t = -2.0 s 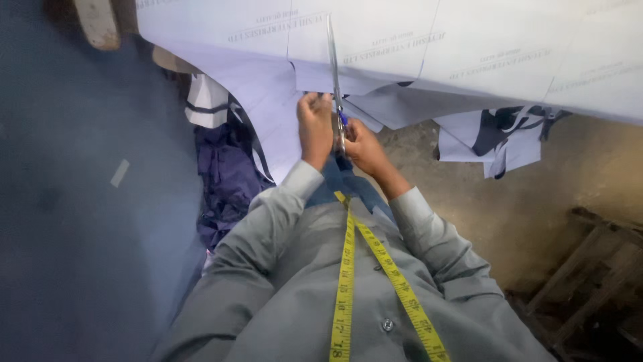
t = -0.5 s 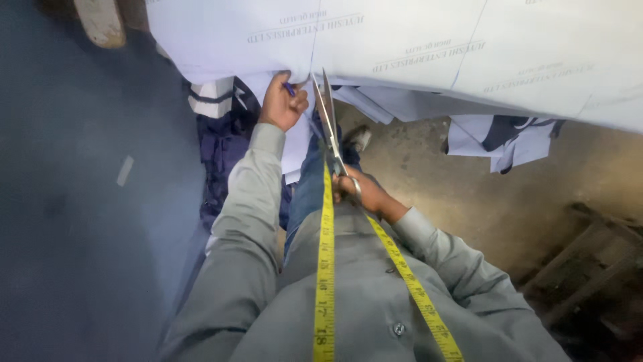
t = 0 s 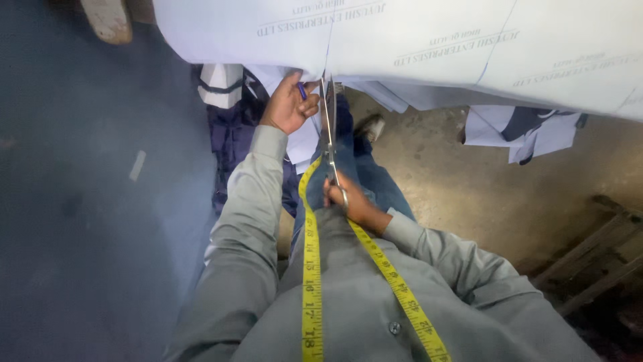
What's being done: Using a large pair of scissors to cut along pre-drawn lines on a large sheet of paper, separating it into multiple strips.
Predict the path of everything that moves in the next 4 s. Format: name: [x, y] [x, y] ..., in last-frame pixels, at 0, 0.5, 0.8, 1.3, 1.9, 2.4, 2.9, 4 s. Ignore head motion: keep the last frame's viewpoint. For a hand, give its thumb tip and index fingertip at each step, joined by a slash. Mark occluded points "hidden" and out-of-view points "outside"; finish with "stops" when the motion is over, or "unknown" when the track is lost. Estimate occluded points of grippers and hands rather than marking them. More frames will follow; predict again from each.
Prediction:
large metal scissors: [331, 149] [321, 103] [322, 99] [321, 99] [325, 69] [325, 56] [333, 14] outside
right hand: [326, 196]/[325, 195] [308, 142]/[309, 143] [307, 138]/[310, 140] [307, 136]/[312, 142] [308, 103]/[311, 115] [308, 92]/[310, 107] [315, 55]/[318, 74] outside/[334, 13]

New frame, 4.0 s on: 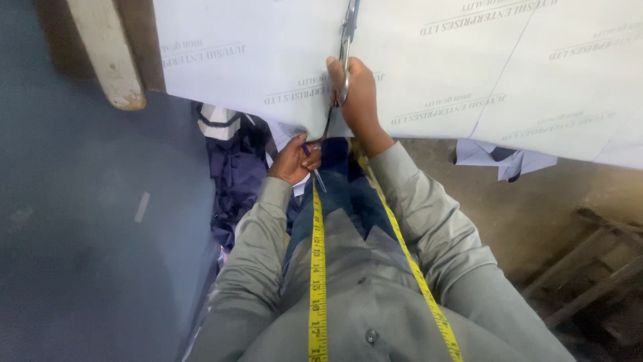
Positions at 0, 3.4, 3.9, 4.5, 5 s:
large metal scissors: [348, 30] hidden hidden outside [419, 160]
left hand: [308, 139]/[320, 142] [306, 137]/[317, 146] [303, 133]/[316, 142] [310, 151]/[320, 119] [396, 143]/[396, 144]
right hand: [331, 63]/[341, 89] outside unknown

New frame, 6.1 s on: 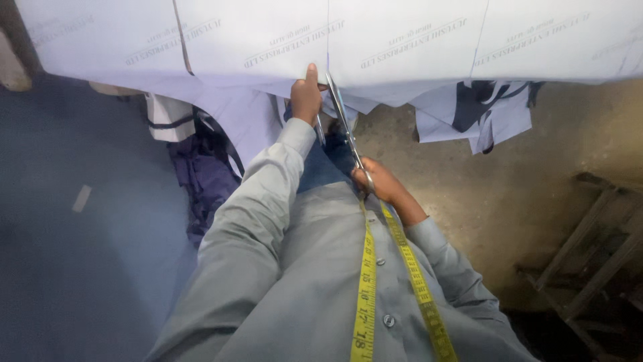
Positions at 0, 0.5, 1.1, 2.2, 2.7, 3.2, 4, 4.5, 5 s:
large metal scissors: [351, 139] [348, 144] [341, 148] [333, 133] [330, 128] [329, 120] [328, 70] [329, 54] [328, 22]
blue ballpoint pen: [318, 123] [317, 118] [319, 115] [312, 132] [310, 131] [311, 135] [310, 131] hidden hidden
left hand: [313, 68]/[330, 92] [311, 66]/[316, 94] [312, 69]/[315, 94] [318, 96]/[311, 101] [321, 99]/[319, 104] [321, 102]/[323, 103] [318, 99]/[319, 107] [317, 98]/[317, 103] [315, 98]/[310, 107]
right hand: [353, 177]/[357, 181] [352, 183]/[356, 184] [339, 187]/[339, 185] [326, 168]/[328, 164] [322, 155]/[328, 159] [320, 149]/[326, 157] [314, 97]/[322, 111] [318, 81]/[326, 95] [318, 51]/[326, 67]

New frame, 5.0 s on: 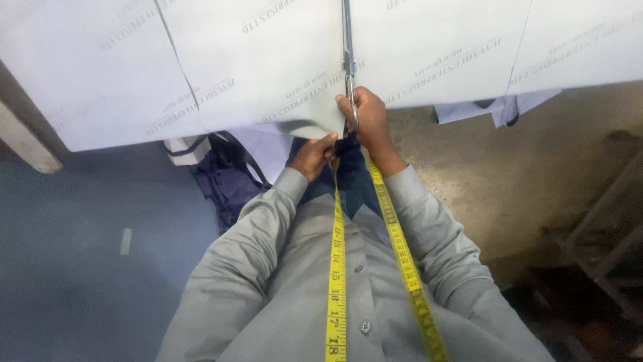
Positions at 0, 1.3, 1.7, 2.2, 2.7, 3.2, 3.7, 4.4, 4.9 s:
large metal scissors: [349, 64] outside outside outside outside outside outside outside outside
left hand: [340, 138]/[336, 148] [347, 152]/[348, 158] outside outside outside outside outside outside outside
right hand: [340, 97]/[350, 110] [330, 33]/[356, 51] [344, 36]/[366, 56] outside/[363, 12] outside/[364, 2] outside outside outside outside

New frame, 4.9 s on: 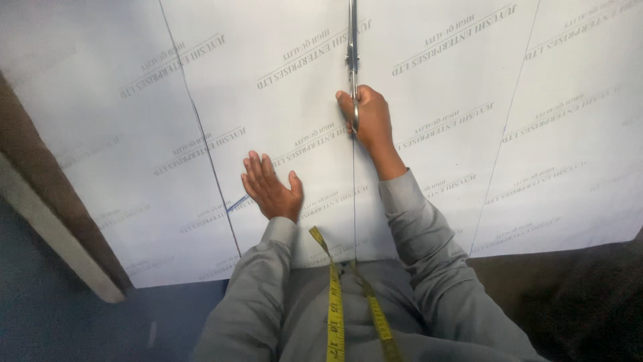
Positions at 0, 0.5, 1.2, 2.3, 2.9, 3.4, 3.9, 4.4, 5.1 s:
large metal scissors: [353, 60] [351, 25] [351, 10] [376, 197] [442, 308] [499, 295] [485, 308] [465, 287] [462, 279]
blue ballpoint pen: [241, 202] [241, 201] [241, 202] [252, 217] [383, 253] [457, 274] [465, 271] [455, 292] [458, 297]
left hand: [293, 178]/[266, 160] [292, 179]/[265, 162] [291, 178]/[265, 162] [280, 187]/[281, 186] [403, 267]/[399, 266] [451, 256]/[453, 257] [445, 247]/[453, 253] [459, 272]/[462, 274] [458, 274]/[465, 282]
right hand: [341, 101]/[350, 116] [338, 67]/[357, 84] [346, 54]/[359, 63] [371, 225]/[377, 233] [435, 336]/[436, 336] [488, 321]/[487, 318] [490, 339]/[481, 329] [465, 319]/[463, 313] [456, 302]/[457, 303]

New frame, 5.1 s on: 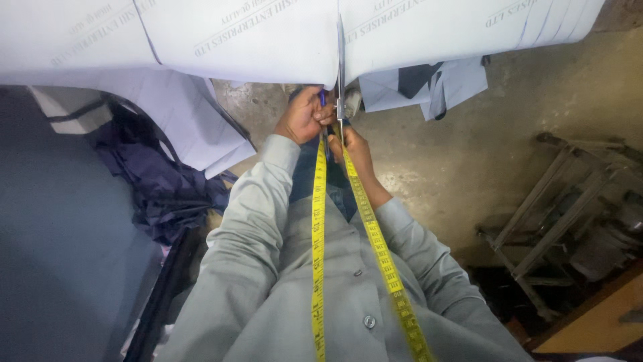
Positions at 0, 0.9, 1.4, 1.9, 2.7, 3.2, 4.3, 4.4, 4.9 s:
large metal scissors: [340, 107] [338, 69] [339, 31] outside outside outside outside outside outside
blue ballpoint pen: [325, 123] [322, 122] [324, 123] [322, 124] [320, 120] [305, 119] outside outside outside
left hand: [323, 85]/[332, 96] [321, 83]/[335, 91] [324, 84]/[336, 90] [321, 84]/[333, 91] [323, 87]/[326, 88] [321, 88]/[328, 100] outside outside outside
right hand: [331, 142]/[335, 146] [325, 104]/[334, 114] [319, 72]/[335, 91] [317, 44]/[332, 63] outside/[336, 6] outside/[327, 6] outside outside outside

